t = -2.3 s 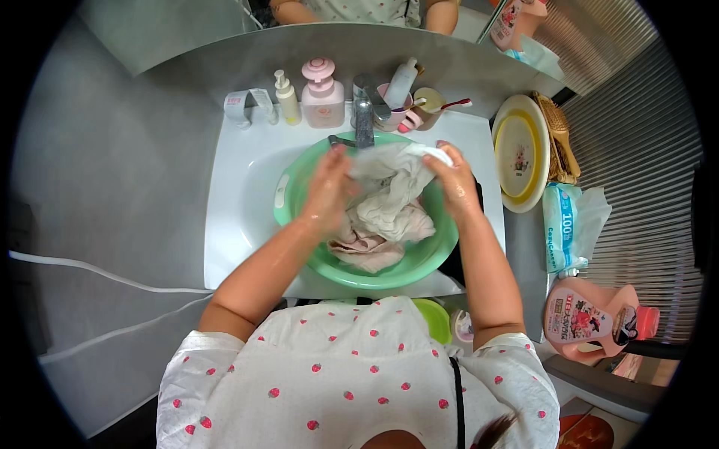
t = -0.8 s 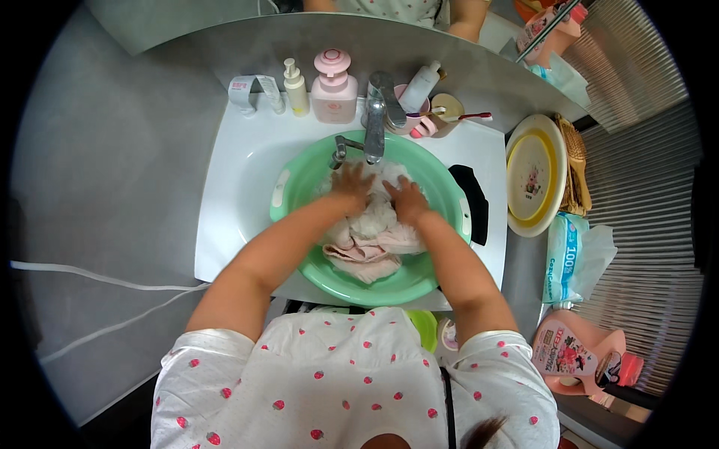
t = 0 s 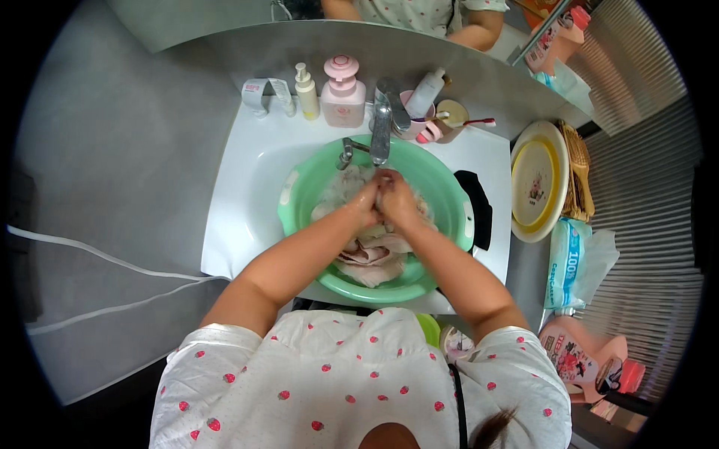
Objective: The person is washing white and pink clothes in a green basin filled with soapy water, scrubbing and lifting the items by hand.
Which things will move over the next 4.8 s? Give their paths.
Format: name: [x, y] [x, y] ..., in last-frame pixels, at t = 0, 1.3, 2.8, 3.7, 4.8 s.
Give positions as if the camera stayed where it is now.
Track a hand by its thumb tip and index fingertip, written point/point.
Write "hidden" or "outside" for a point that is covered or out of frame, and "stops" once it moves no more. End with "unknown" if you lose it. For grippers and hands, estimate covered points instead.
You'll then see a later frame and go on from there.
small white garment: [368, 189] [359, 204] [381, 203] [385, 188] [362, 199]
left hand: [382, 173]/[392, 179] [370, 187]/[380, 191] [375, 182]/[389, 185] [361, 170]/[365, 172] [372, 168]/[386, 181]
right hand: [383, 180]/[380, 172] [365, 187]/[367, 183] [390, 183]/[396, 179] [407, 162]/[414, 161] [368, 188]/[370, 193]

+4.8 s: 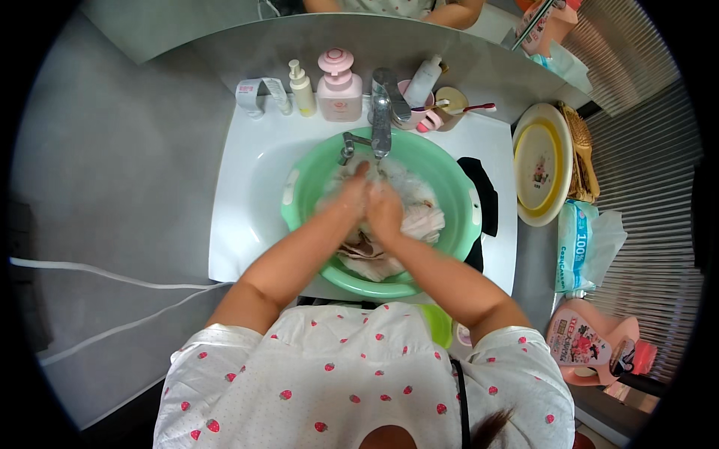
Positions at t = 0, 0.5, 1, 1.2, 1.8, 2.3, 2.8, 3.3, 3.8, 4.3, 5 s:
small white garment: [366, 193] [380, 203] [386, 185] [376, 190] [361, 192] [377, 198] [373, 189] [364, 187] [380, 197] [385, 187] [363, 192]
left hand: [374, 161]/[389, 173] [377, 173]/[390, 179] [350, 163]/[350, 165] [362, 164]/[361, 163] [373, 162]/[384, 173] [377, 179]/[387, 182] [356, 166]/[355, 173] [371, 168]/[385, 172] [370, 172]/[381, 181] [365, 167]/[371, 171] [353, 167]/[357, 171]
right hand: [372, 182]/[373, 186] [390, 168]/[397, 166] [414, 170]/[425, 161] [389, 197]/[388, 184] [341, 210]/[342, 200] [390, 163]/[394, 172] [389, 196]/[385, 185] [348, 197]/[355, 185] [390, 165]/[392, 167] [408, 155]/[413, 157] [351, 200]/[353, 193]

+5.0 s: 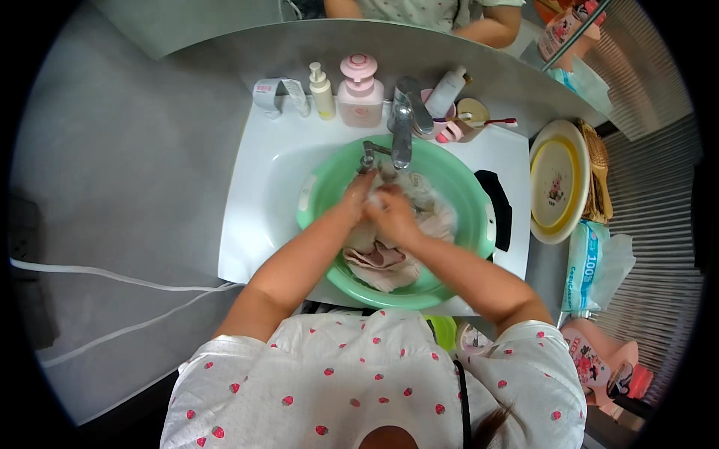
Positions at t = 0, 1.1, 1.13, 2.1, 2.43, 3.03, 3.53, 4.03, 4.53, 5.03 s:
small white garment: [379, 200] [387, 196] [384, 197] [366, 199] [402, 190] [380, 197] [379, 201] [376, 202] [386, 196] [392, 194]
left hand: [370, 173]/[373, 177] [373, 176]/[366, 180] [374, 177]/[366, 180] [382, 177]/[393, 182] [378, 171]/[384, 176] [380, 171]/[384, 179] [385, 193]/[391, 185] [388, 202]/[392, 199] [367, 180]/[366, 176] [384, 177]/[384, 185]
right hand: [368, 209]/[369, 201] [402, 207]/[402, 196] [401, 207]/[400, 196] [366, 195]/[375, 190] [417, 168]/[422, 168] [377, 206]/[380, 195] [382, 193]/[387, 194] [378, 195]/[383, 192] [409, 200]/[408, 193] [401, 194]/[401, 187]

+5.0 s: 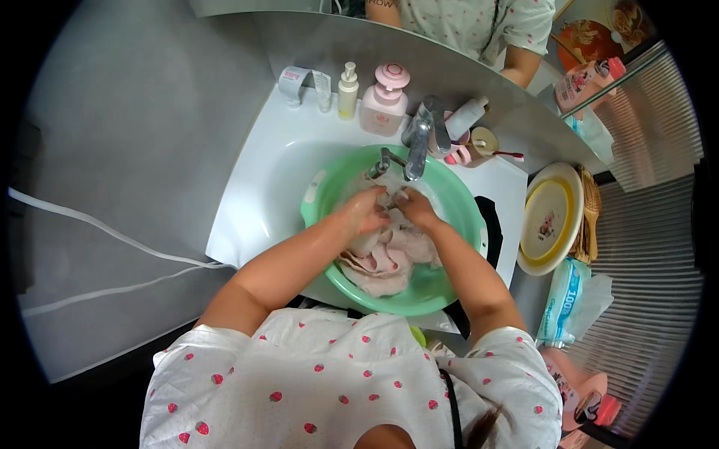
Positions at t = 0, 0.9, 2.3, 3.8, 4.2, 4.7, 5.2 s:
small white garment: [390, 202] [430, 235] [428, 219] [374, 187] [349, 186] [329, 167] [303, 198]
white garment with label: hidden hidden hidden [354, 240] [354, 240] [354, 240] [346, 196]
pale pink garment: [380, 262] [380, 262] [380, 262] [379, 260] [402, 247] [382, 255] [390, 264]
left hand: [386, 184]/[383, 192] [442, 223]/[446, 220] [435, 233]/[444, 197] [363, 210]/[357, 176] [345, 209]/[332, 177] [336, 186]/[317, 155] [307, 205]/[293, 187]
right hand: [398, 204]/[398, 197] [440, 204]/[430, 193] [439, 167]/[439, 158] [410, 245]/[409, 217] [460, 229]/[455, 215] [411, 253]/[408, 231] [376, 224]/[379, 200]

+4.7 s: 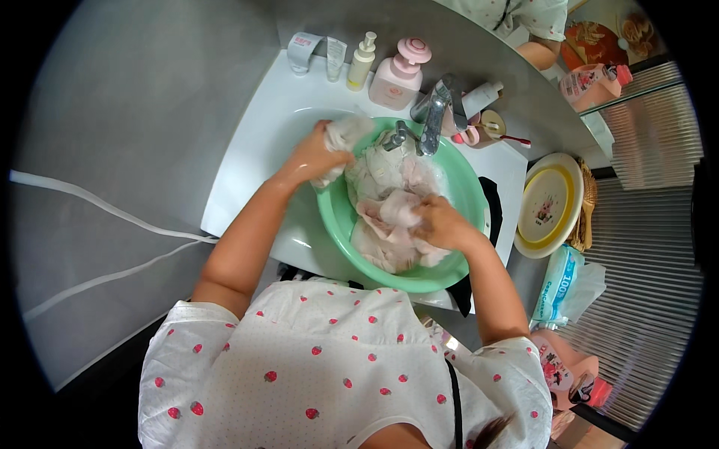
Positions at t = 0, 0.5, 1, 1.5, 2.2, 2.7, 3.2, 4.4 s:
small white garment: [343, 137] [307, 169] hidden hidden hidden hidden hidden hidden
white garment with label: [380, 172] [370, 170] [375, 182] [400, 192] [418, 194] [410, 185] [389, 181] [465, 183]
left hand: [350, 157]/[329, 125] [311, 177]/[297, 158] [312, 146]/[308, 124] [399, 157]/[415, 174] [405, 170]/[411, 174] [384, 157]/[388, 159] [375, 157]/[364, 136] [409, 154]/[406, 144]
right hand: [420, 229]/[418, 207] [383, 199]/[385, 175] [387, 182]/[402, 174] [395, 201]/[402, 178] [421, 180]/[420, 178] [455, 165]/[454, 173] [389, 182]/[390, 163] [525, 188]/[516, 169]

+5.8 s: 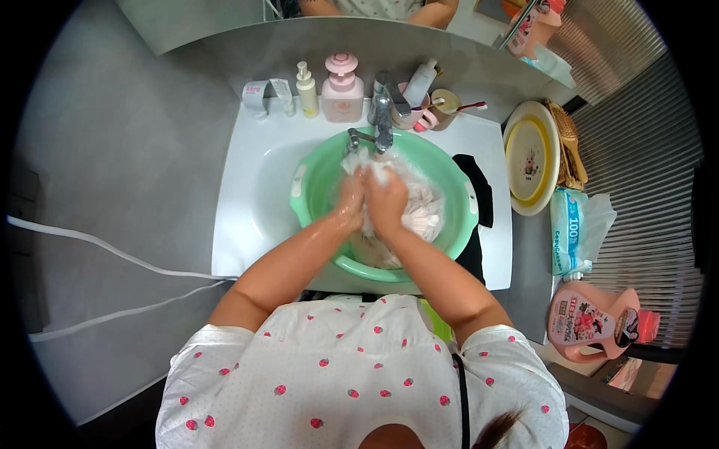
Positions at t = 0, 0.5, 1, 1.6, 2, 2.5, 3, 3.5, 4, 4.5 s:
white garment with label: [371, 180] [383, 178] [368, 155] [359, 155] [369, 181] [362, 189] [386, 187] [388, 188] [379, 180] [374, 183]
left hand: [367, 171]/[377, 169] [376, 172]/[376, 171] [360, 131]/[363, 121] [331, 110]/[335, 100] [347, 135]/[348, 134] [362, 155]/[381, 166] [375, 160]/[387, 167] [337, 156]/[348, 154] [373, 167]/[389, 171] [370, 173]/[384, 173]
right hand: [369, 170]/[371, 176] [404, 153]/[409, 164] [368, 205]/[375, 190] [411, 192]/[417, 185] [374, 195]/[381, 188] [361, 182]/[367, 181] [391, 150]/[403, 158] [425, 161]/[432, 161] [374, 173]/[381, 172] [365, 168]/[375, 176]

